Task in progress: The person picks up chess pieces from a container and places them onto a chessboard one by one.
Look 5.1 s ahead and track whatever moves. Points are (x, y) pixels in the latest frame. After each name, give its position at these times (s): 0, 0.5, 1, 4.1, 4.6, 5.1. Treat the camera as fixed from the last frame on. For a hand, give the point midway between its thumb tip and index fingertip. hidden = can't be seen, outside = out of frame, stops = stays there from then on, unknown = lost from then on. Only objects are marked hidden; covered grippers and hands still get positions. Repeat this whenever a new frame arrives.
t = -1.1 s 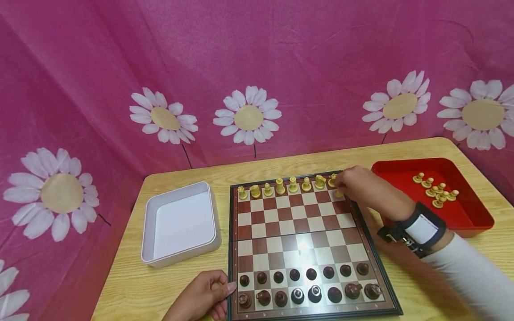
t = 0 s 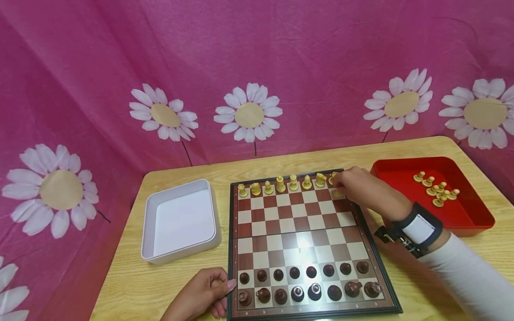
cream chess pawn: (439, 201) (439, 201) (439, 201) (436, 201) (429, 193) (407, 185)
right hand: (333, 190) (333, 190) (336, 183) (433, 200) (425, 189) (401, 181)

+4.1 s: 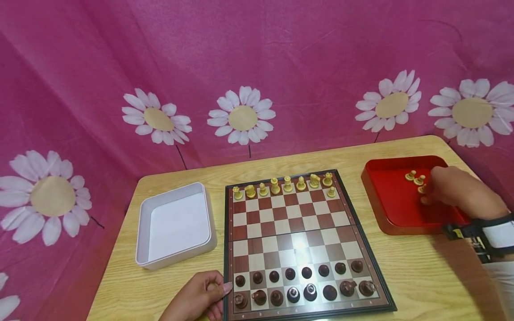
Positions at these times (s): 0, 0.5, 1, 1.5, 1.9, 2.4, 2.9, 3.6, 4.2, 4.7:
cream chess pawn: (426, 199) (420, 192) (398, 184) (368, 179) (348, 178) (328, 181) (323, 186) (321, 193) stops
right hand: (424, 199) (416, 188) (393, 180) (364, 178) (346, 176) (329, 178) (322, 184) (318, 191) stops

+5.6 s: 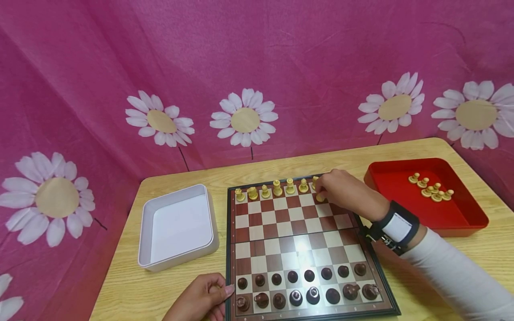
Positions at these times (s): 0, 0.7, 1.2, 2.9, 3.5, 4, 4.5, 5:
cream chess pawn: (426, 192) (426, 192) (426, 192) (426, 192) (426, 192) (426, 192) (419, 182) (403, 176)
right hand: (317, 196) (317, 193) (341, 177) unknown

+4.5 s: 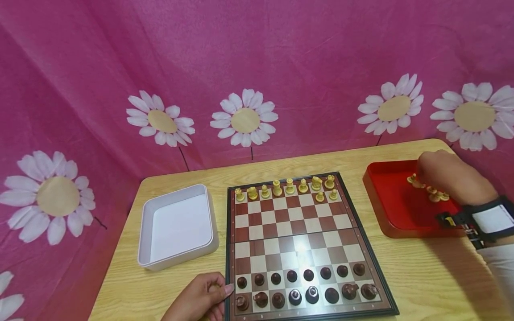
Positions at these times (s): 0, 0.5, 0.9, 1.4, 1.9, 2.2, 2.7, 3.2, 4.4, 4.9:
cream chess pawn: (418, 183) (402, 176) (387, 177) (364, 181) (343, 184) (331, 187) (315, 190) (308, 193) (308, 198) (308, 198)
right hand: (415, 184) (398, 174) (382, 173) (358, 177) (339, 181) (328, 183) (315, 188) (309, 193) (308, 197) (308, 198)

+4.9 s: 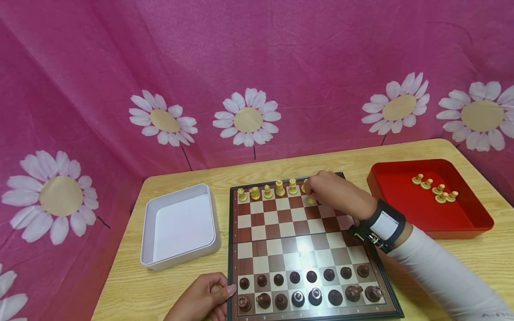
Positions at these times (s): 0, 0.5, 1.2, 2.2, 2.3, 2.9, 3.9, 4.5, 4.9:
right hand: (311, 198) (307, 198) (307, 198) (346, 168) (351, 166) (398, 161) (411, 181) stops

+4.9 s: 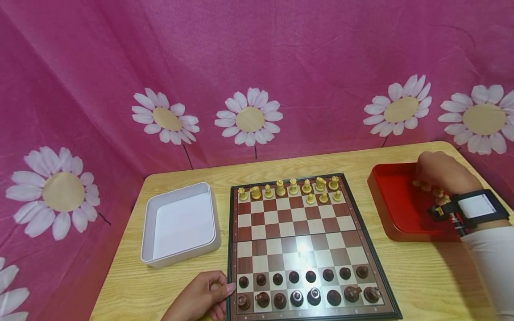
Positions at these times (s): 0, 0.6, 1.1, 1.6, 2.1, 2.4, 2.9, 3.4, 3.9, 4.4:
cream chess pawn: (418, 182) (417, 180) (406, 177) (394, 175) (376, 175) (367, 175) (343, 181) (322, 185) (307, 193) (297, 196)
right hand: (414, 185) (411, 180) (400, 172) (389, 170) (374, 170) (363, 172) (340, 178) (322, 184) (305, 191) (299, 194)

